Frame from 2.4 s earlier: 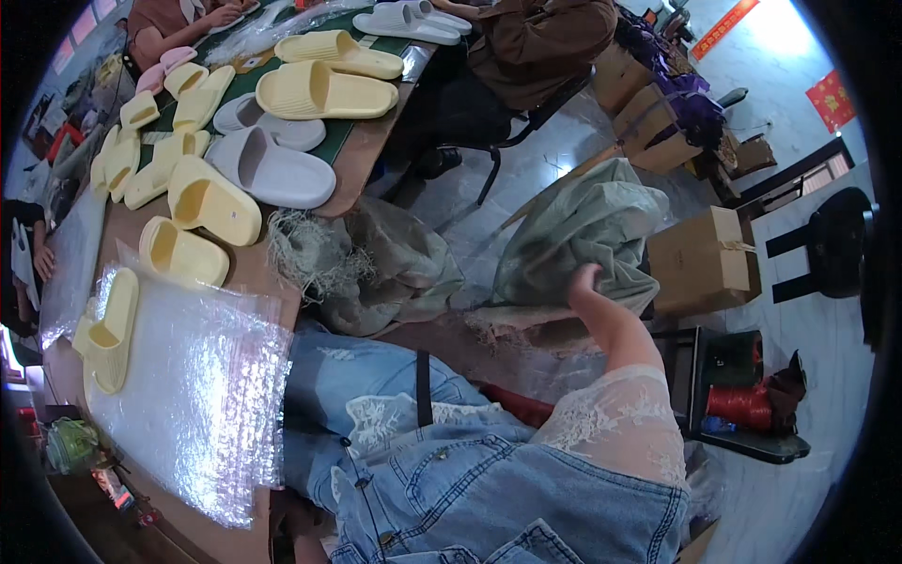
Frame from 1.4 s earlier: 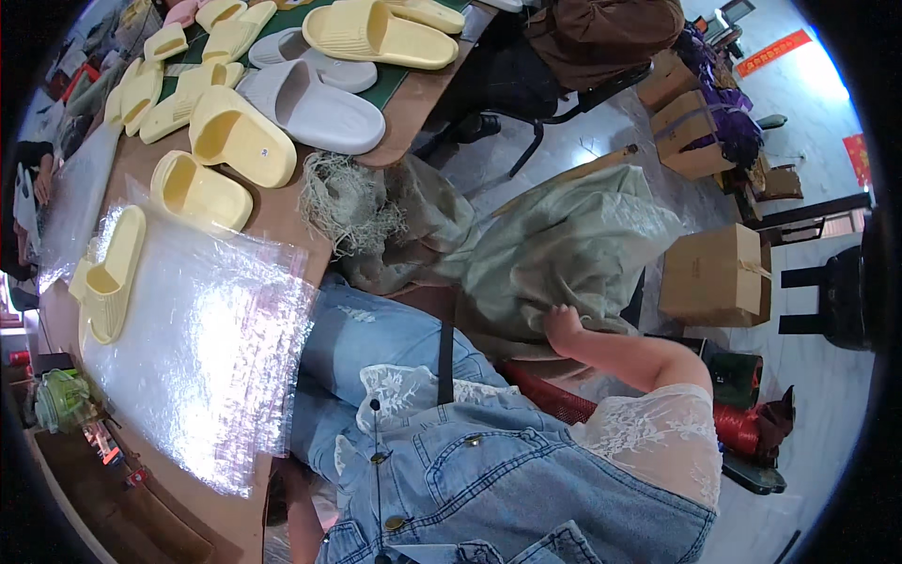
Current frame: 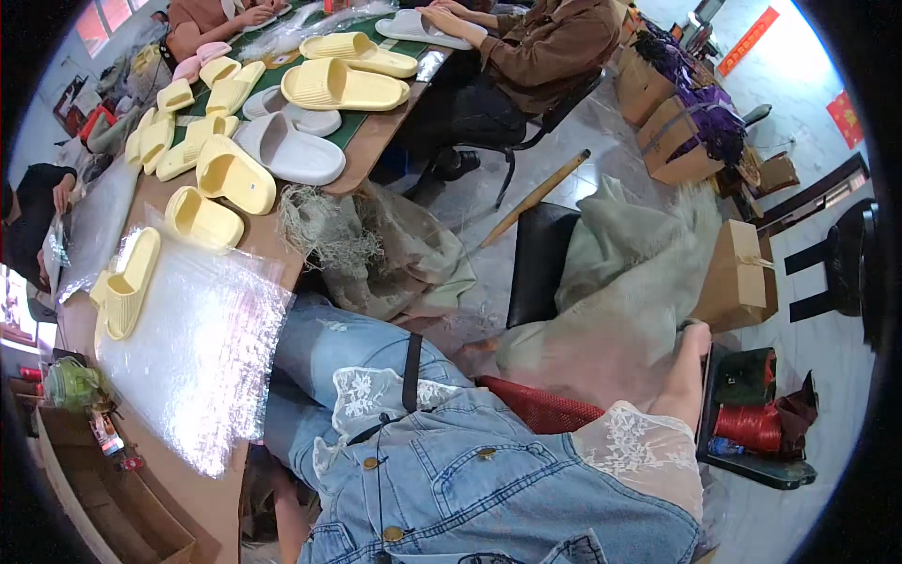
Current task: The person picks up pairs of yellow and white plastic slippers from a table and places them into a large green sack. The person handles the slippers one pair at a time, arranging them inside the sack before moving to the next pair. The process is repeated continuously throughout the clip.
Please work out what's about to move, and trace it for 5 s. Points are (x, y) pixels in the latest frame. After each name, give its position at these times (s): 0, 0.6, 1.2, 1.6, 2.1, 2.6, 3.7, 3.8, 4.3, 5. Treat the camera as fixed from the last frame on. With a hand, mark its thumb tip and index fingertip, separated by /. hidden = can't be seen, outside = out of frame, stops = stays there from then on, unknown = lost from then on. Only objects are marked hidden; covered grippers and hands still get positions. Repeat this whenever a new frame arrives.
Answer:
pale green woven sack: (620, 289) (625, 282) (658, 281) (593, 229) stops
green sack with frayed rim: (381, 251) (381, 251) (381, 251) (381, 251) (377, 264) (452, 231) (419, 292) (414, 293) (467, 251) (461, 234)
right hand: (691, 320)/(696, 326) (592, 356)/(588, 322) (738, 217)/(738, 215) (463, 234)/(456, 217) (441, 259)/(434, 251) (584, 178)/(574, 166) (425, 286)/(458, 259) (436, 313)/(450, 293) (591, 137)/(582, 138) (599, 144)/(599, 137)

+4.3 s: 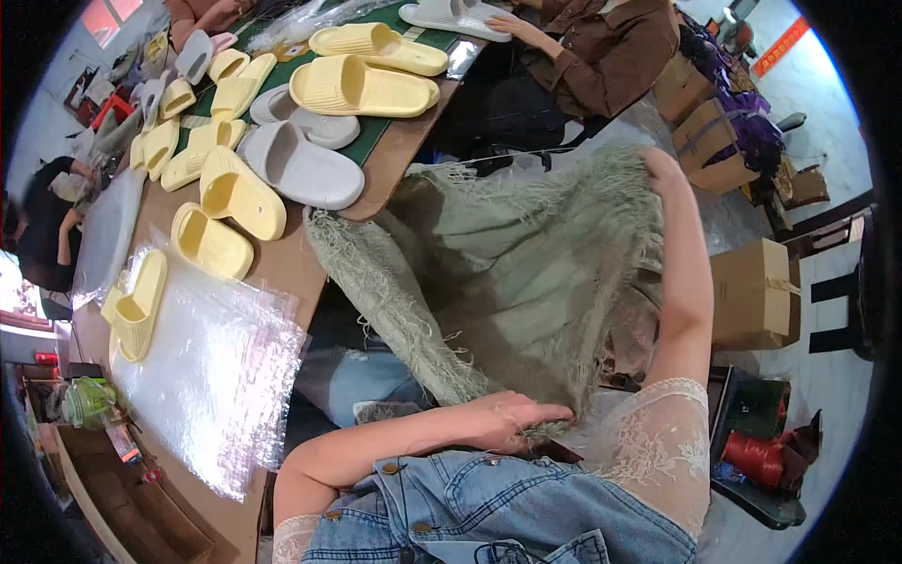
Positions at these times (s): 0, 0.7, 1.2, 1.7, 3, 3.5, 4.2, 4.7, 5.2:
green sack with frayed rim: (493, 282) (486, 256) (471, 269) (507, 288) (511, 274) (501, 278) (486, 249) (500, 271) (502, 249)
left hand: (523, 447)/(570, 409) (526, 387)/(531, 343) (527, 393)/(532, 353) (538, 423)/(580, 391) (499, 382)/(524, 361) (483, 373)/(511, 332) (413, 372)/(422, 357) (421, 383)/(420, 353) (240, 445)/(221, 431)
right hand: (631, 154)/(621, 154) (636, 158)/(636, 150) (617, 180)/(616, 178) (613, 304)/(622, 308) (620, 366)/(625, 357) (561, 335)/(567, 311) (456, 138)/(461, 127) (426, 269)/(434, 249) (318, 317)/(321, 305)

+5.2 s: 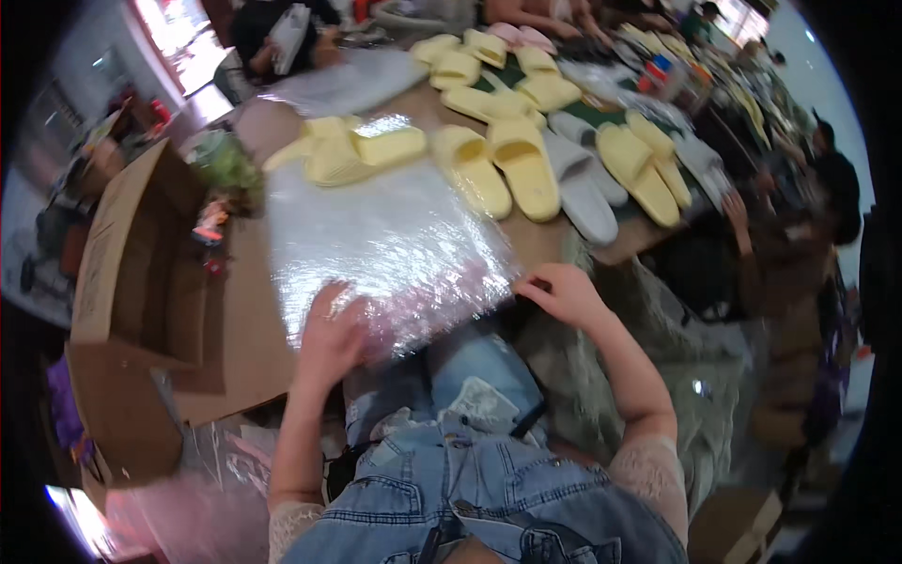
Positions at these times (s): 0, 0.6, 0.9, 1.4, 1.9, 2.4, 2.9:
left hand: (365, 325)/(365, 300) (336, 316)/(334, 296) (323, 329)/(322, 308) (325, 327)/(322, 309) (336, 336)/(331, 318) (349, 333)/(345, 308) (348, 332)/(343, 311)
right hand: (528, 296)/(531, 289) (529, 337)/(533, 336) (492, 356)/(498, 354) (550, 385)/(555, 389) (517, 351)/(524, 353) (494, 323)/(499, 316) (510, 347)/(514, 344)

